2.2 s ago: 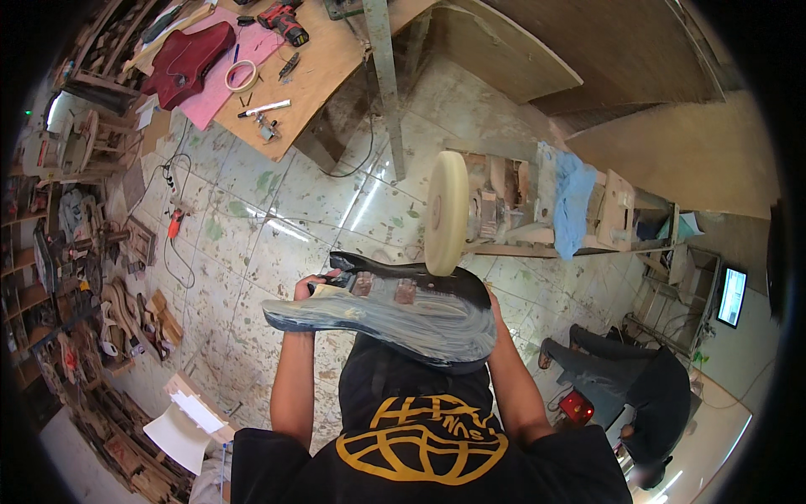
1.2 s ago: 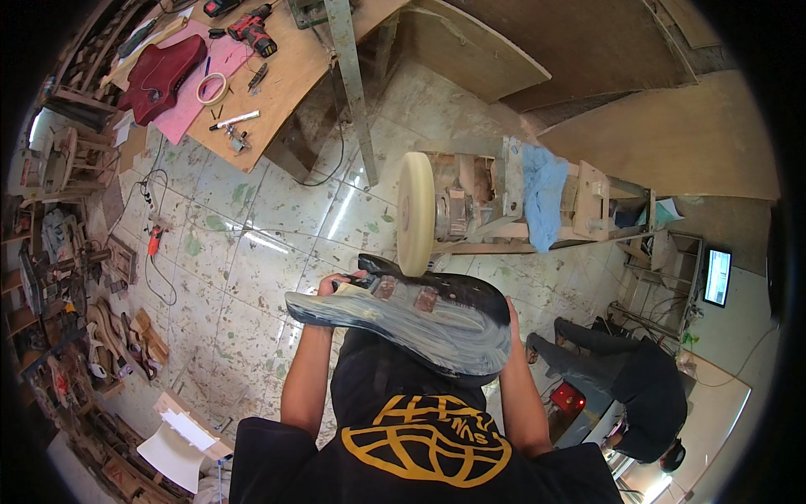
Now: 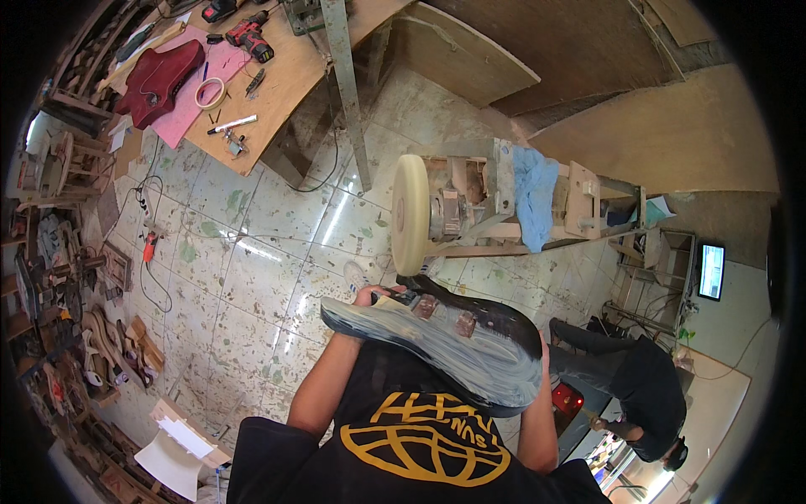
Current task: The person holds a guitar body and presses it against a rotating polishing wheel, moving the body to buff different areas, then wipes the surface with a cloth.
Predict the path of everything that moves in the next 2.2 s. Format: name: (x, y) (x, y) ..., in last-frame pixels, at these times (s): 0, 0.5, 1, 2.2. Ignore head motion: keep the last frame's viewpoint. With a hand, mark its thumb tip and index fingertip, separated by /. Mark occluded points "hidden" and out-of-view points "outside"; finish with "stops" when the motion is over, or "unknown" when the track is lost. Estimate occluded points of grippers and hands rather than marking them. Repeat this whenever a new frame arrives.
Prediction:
dark electric guitar body with polishing compound: (458, 340) (440, 325) (426, 310) (403, 301)
left hand: (384, 293)/(405, 288) (363, 278)/(384, 276) (355, 266)/(374, 267) (329, 264)/(348, 264)
right hand: (538, 330)/(519, 326) (523, 311)/(502, 307) (507, 303)/(487, 299) (486, 285)/(466, 283)

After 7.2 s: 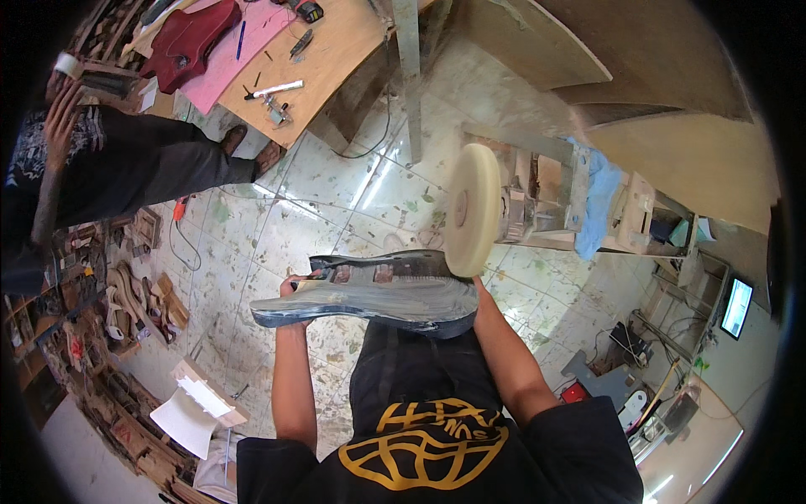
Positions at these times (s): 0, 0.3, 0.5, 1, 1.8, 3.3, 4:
dark electric guitar body with polishing compound: (388, 291) (393, 304) (404, 308) (444, 322) (497, 335) (607, 434) hidden
left hand: (301, 276)/(319, 272) (301, 288)/(320, 279) (310, 290)/(330, 281) (356, 292)/(376, 283) (421, 289)/(438, 286) (594, 401)/(618, 359) (644, 409)/(630, 422)

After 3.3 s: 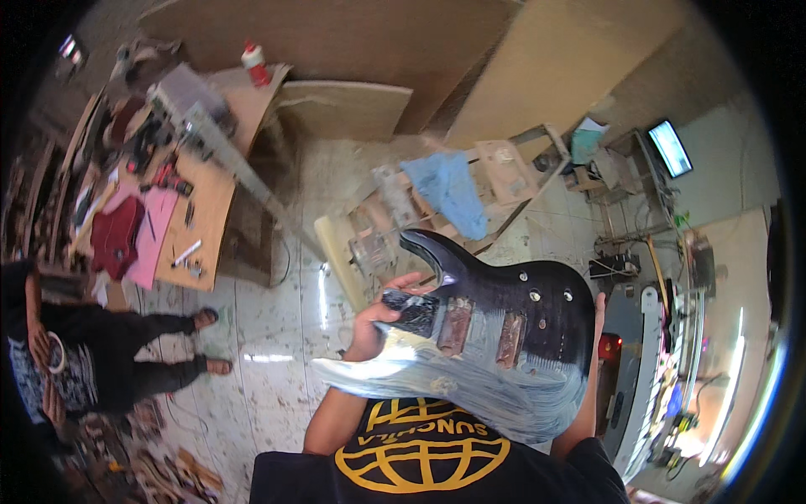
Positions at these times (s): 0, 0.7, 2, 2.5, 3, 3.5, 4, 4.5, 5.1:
dark electric guitar body with polishing compound: (497, 338) (689, 364) (680, 392) (659, 396) (571, 431) (497, 438) (394, 393) (310, 386) (260, 431)
left hand: (391, 315)/(419, 277) (439, 288)/(456, 308) (449, 178)/(411, 134) (314, 208)/(311, 198) (318, 379)/(372, 272) (156, 428)/(267, 409) (232, 326)/(260, 315) (175, 410)/(183, 384) (177, 441)/(178, 414)
right hand: (587, 300)/(568, 290) (726, 438)/(740, 355) (712, 440)/(727, 356) (707, 454)/(732, 354) (665, 478)/(694, 373) (633, 493)/(668, 395) (562, 500)/(559, 407) (481, 288)/(409, 265) (287, 343)/(272, 362)

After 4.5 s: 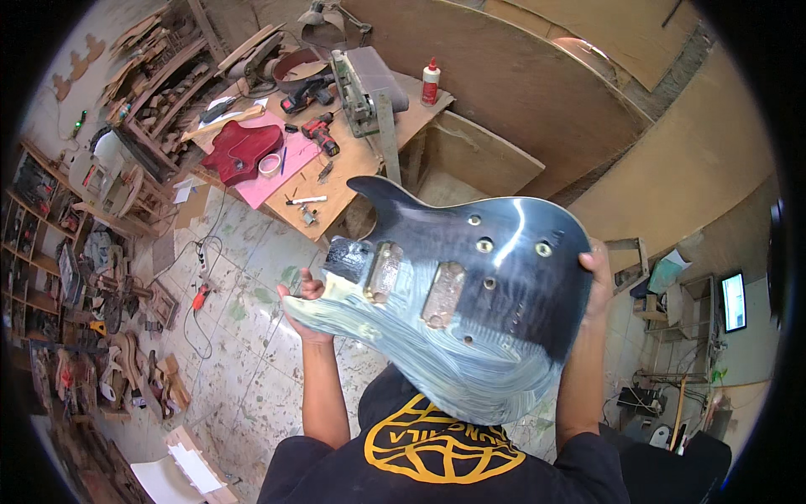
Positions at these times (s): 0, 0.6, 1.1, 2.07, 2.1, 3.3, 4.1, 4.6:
dark electric guitar body with polishing compound: (453, 300) (343, 348) (361, 366) (394, 336) (395, 336) (437, 337) (453, 343) (455, 344)
left hand: (275, 291)/(306, 273) (242, 322)/(261, 302) (283, 343)/(292, 340) (333, 304)/(338, 299) (333, 305)/(338, 299) (386, 302)/(397, 296) (405, 305)/(417, 302) (408, 307)/(421, 303)
right hand: (590, 256)/(559, 237) (420, 286)/(396, 296) (425, 326)/(404, 330) (448, 315)/(437, 312) (449, 314)/(438, 312) (496, 324)/(482, 318) (515, 332)/(501, 324) (518, 336)/(505, 329)

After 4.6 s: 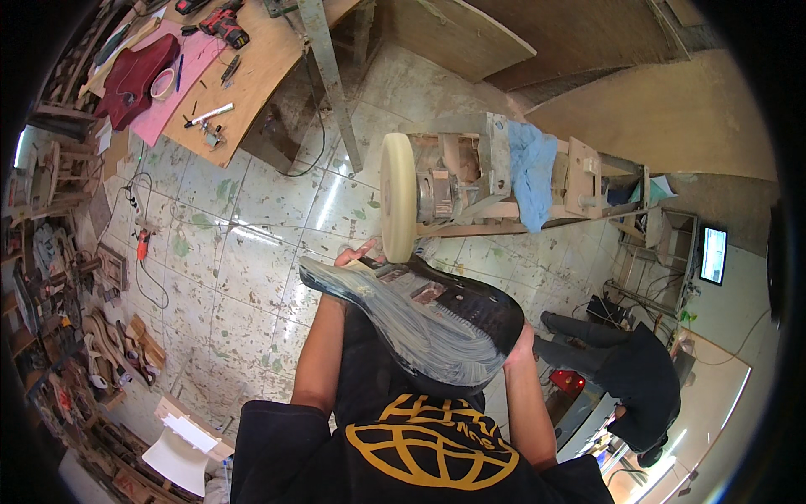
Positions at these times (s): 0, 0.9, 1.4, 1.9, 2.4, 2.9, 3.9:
dark electric guitar body with polishing compound: (426, 314) (420, 325) (432, 335) (396, 303) (365, 293) (330, 295) (333, 284)
left hand: (356, 255)/(375, 242) (342, 262)/(361, 244) (349, 272)/(371, 252) (318, 254)/(336, 238) (284, 253)/(299, 238) (248, 272)/(258, 257) (252, 264)/(261, 252)
right hand: (513, 308)/(496, 297) (510, 315)/(492, 304) (525, 324)/(509, 312) (483, 289)/(465, 279) unknown

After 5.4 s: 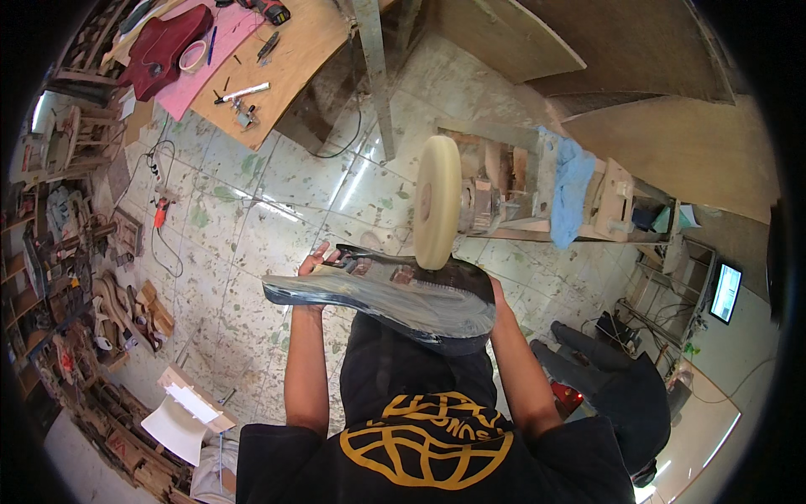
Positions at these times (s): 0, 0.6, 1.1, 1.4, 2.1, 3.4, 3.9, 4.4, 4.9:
dark electric guitar body with polishing compound: (402, 294) (350, 287) (351, 300) (378, 304) (435, 321) (474, 362) (447, 330) (438, 316) (455, 325)
left hand: (318, 257)/(326, 242) (265, 262)/(273, 249) (260, 266)/(272, 248) (291, 265)/(303, 246) (351, 269)/(367, 249) (400, 292)/(410, 282) (363, 269)/(377, 259) (360, 253)/(377, 246) (383, 256)/(402, 247)
right hand: (476, 269)/(463, 265) (420, 249)/(406, 248) (429, 265)/(415, 262) (461, 275)/(446, 269) (521, 302)/(511, 294) (556, 357)/(549, 347) (535, 323)/(521, 314) (524, 315)/(509, 305) (541, 329)/(527, 317)

